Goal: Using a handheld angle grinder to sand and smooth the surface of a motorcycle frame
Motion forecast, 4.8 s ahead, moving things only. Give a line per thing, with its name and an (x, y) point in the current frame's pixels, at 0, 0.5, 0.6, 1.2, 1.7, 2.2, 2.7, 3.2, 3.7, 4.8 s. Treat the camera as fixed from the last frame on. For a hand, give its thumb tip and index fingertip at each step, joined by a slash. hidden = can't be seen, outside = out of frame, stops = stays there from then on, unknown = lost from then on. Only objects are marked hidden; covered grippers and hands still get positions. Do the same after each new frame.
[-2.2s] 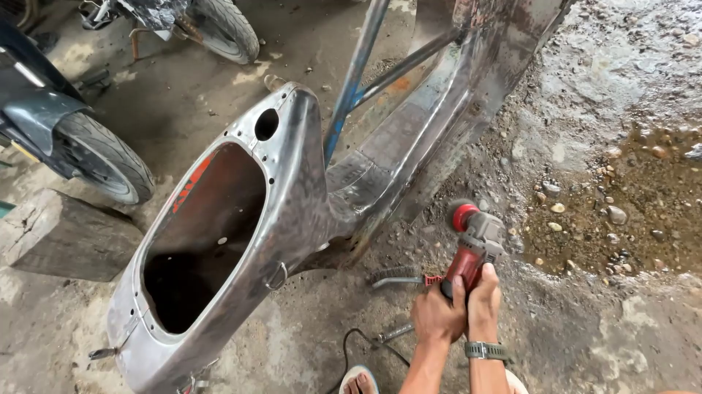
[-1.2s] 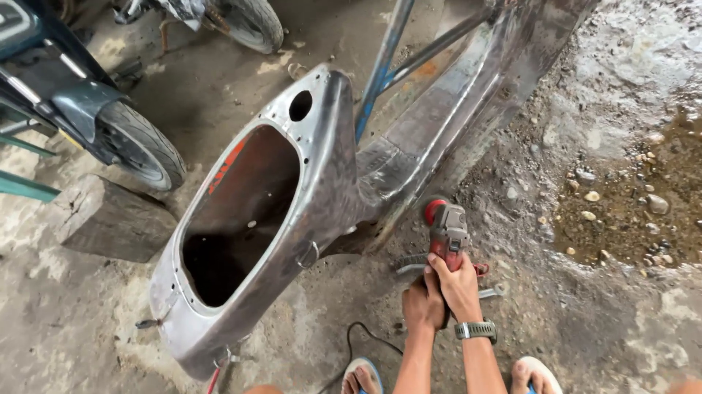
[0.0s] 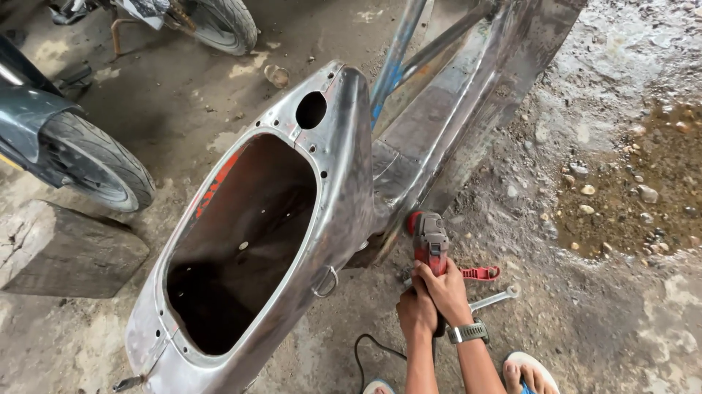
left hand: (418, 275)/(436, 299) (417, 272)/(432, 298) (417, 272)/(432, 296) (416, 271)/(428, 296) (415, 271)/(427, 295) (414, 275)/(421, 287) (414, 270)/(424, 295) (414, 269)/(424, 297) (414, 268)/(423, 297) (411, 275)/(421, 290)
right hand: (419, 268)/(427, 267) (418, 263)/(424, 266) (418, 264)/(424, 266) (416, 262)/(421, 266) (417, 260)/(421, 264) (417, 259)/(421, 265) (416, 258)/(421, 264) (416, 259)/(420, 266) (417, 258)/(420, 265) (410, 252)/(418, 263)

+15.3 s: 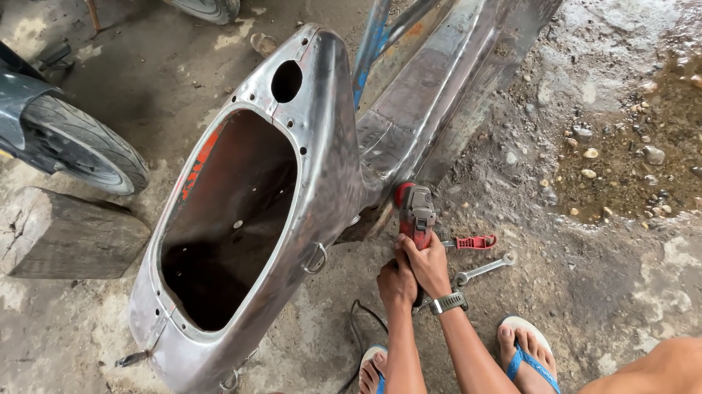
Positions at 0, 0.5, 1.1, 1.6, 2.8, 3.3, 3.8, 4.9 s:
left hand: (398, 249)/(416, 271) (397, 251)/(416, 271) (399, 251)/(416, 272) (396, 256)/(415, 269) (398, 252)/(416, 269) (395, 251)/(414, 272) (398, 259)/(414, 279) (405, 262)/(406, 272)

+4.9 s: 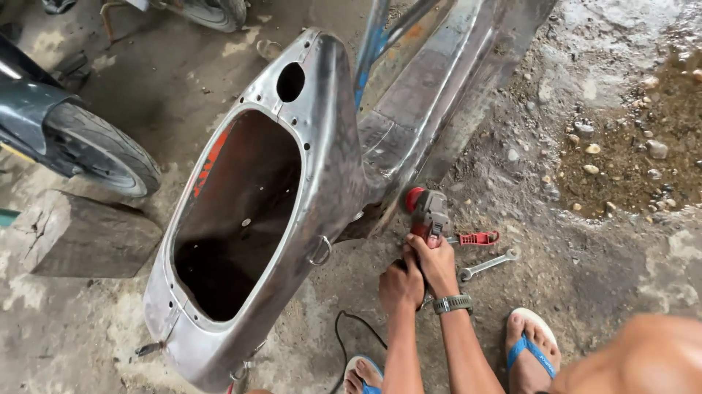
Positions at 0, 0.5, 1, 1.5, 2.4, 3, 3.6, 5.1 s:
red and grey angle grinder: (427, 228) (416, 224) (416, 226) (415, 226) (414, 227) (414, 226) stops
left hand: (409, 259)/(410, 270) (398, 253)/(413, 275) (398, 258)/(411, 272) (396, 262)/(406, 269) (395, 259)/(408, 275) (393, 257)/(409, 276) (392, 253)/(408, 275) (394, 262)/(402, 266)
right hand: (405, 238)/(417, 246) (394, 236)/(411, 245) stops

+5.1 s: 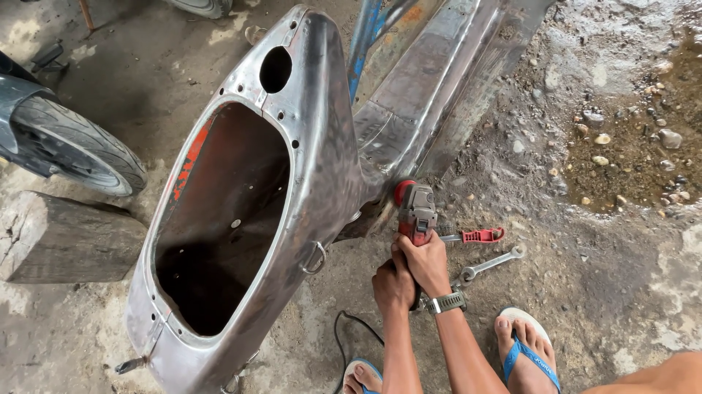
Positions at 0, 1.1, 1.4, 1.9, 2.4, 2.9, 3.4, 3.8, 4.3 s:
left hand: (398, 265)/(406, 269) (395, 256)/(412, 279) (395, 255)/(412, 281) (394, 256)/(410, 281) (393, 257)/(411, 283) (393, 259)/(410, 281) (393, 254)/(412, 282) (392, 254)/(412, 282) (395, 260)/(409, 273)

